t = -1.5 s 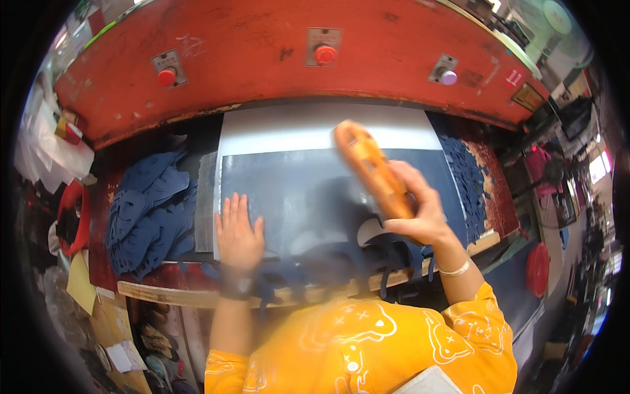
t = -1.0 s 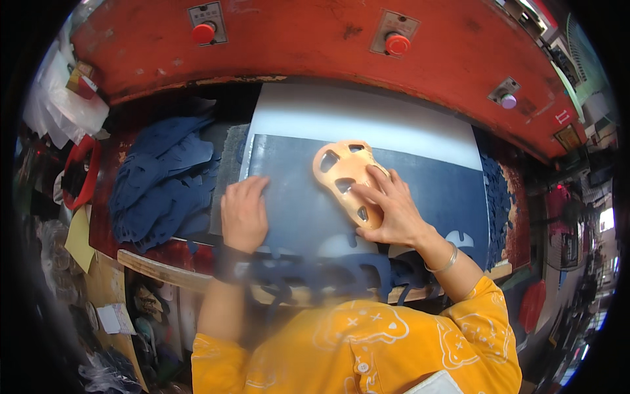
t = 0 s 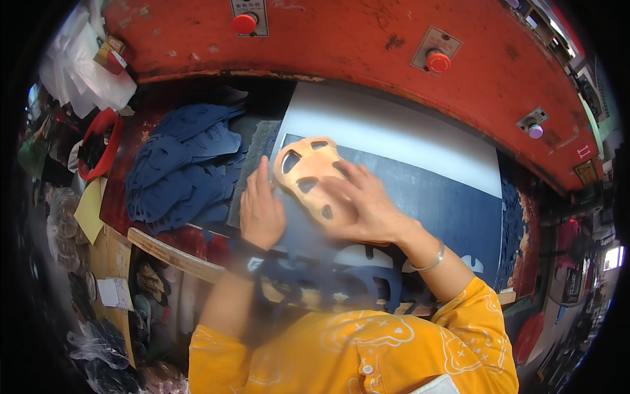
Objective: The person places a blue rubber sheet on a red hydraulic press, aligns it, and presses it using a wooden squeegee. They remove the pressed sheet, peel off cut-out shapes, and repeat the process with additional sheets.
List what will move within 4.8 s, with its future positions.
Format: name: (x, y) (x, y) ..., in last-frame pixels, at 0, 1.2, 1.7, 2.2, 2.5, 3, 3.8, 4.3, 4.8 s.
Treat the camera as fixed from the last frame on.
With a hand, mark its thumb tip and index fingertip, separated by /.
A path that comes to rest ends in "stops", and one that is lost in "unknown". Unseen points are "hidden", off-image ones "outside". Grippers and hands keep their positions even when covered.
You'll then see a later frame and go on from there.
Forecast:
orange cutting die: (320, 185) (325, 200) (327, 196) (331, 193) (356, 140) (356, 140) (356, 140) (356, 140) (312, 188)
blue rubber sheet: (389, 209) (389, 209) (389, 209) (389, 209) (394, 214) (395, 185) (396, 180) (395, 196) (377, 252)
sliding press table with wooden edge: (325, 297) (325, 297) (325, 297) (325, 297) (344, 286) (356, 229) (366, 201) (348, 246) (332, 319)
left hand: (274, 198)/(263, 157) (273, 150)/(277, 142) (277, 150)/(281, 141) (276, 150)/(276, 133) (312, 261)/(313, 262) (366, 213)/(351, 206) (370, 176)/(356, 176) (356, 235)/(345, 233) (299, 212)/(260, 176)
right hand: (332, 234)/(326, 181) (376, 251)/(378, 206) (378, 246)/(380, 217) (383, 250)/(384, 213) (433, 234)/(449, 207) (546, 139)/(567, 145) (452, 223)/(466, 196) (459, 235)/(461, 207) (323, 236)/(314, 188)

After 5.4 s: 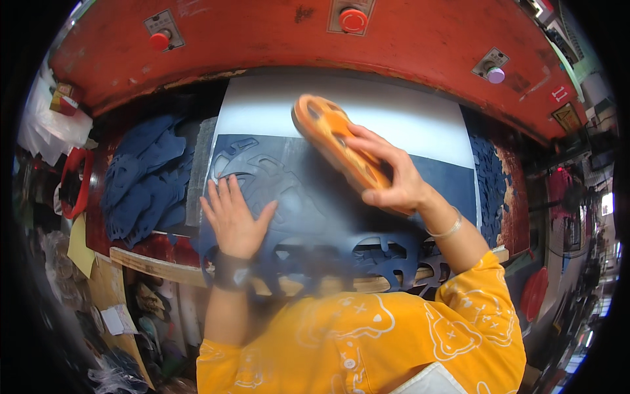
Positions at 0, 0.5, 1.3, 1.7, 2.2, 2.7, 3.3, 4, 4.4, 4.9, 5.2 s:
orange cutting die: (345, 151) (351, 184) (364, 188) (354, 186) (356, 183) (371, 181) (376, 177) (357, 182) (356, 184) (355, 174) (355, 174)
sliding press table with wooden edge: (310, 286) (310, 286) (310, 286) (310, 286) (310, 286) (310, 286) (310, 286) (310, 286) (310, 286) (330, 260) (327, 245)
left hand: (270, 205)/(231, 178) (269, 203)/(230, 176) (317, 202)/(316, 147) (314, 197)/(309, 143) (307, 150)/(312, 131) (329, 138)/(339, 127) (330, 115)/(339, 127) (324, 121)/(328, 128) (320, 130)/(323, 121) (337, 285)/(329, 271) (336, 281)/(325, 266)
right hand: (365, 200)/(344, 140) (379, 230)/(355, 196) (403, 235)/(412, 187) (397, 230)/(406, 184) (413, 228)/(417, 195) (412, 229)/(418, 201) (415, 229)/(421, 198) (412, 230)/(415, 200) (416, 227)/(419, 195) (447, 195)/(464, 178) (531, 171)/(562, 173)

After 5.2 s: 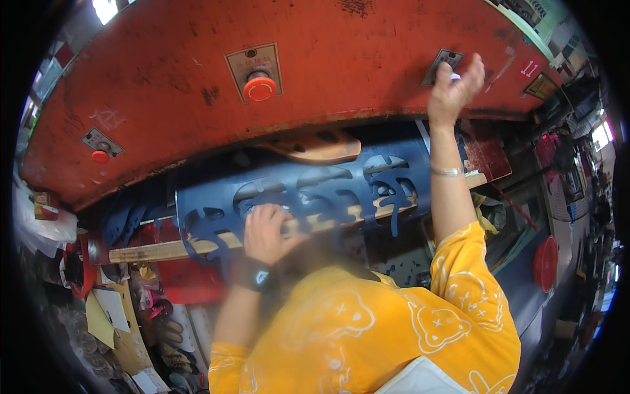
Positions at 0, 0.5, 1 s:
sliding press table with wooden edge: (303, 225) (306, 213) (311, 209)
right hand: (438, 64)/(474, 56) (386, 214)/(388, 195) (375, 220)/(380, 200)

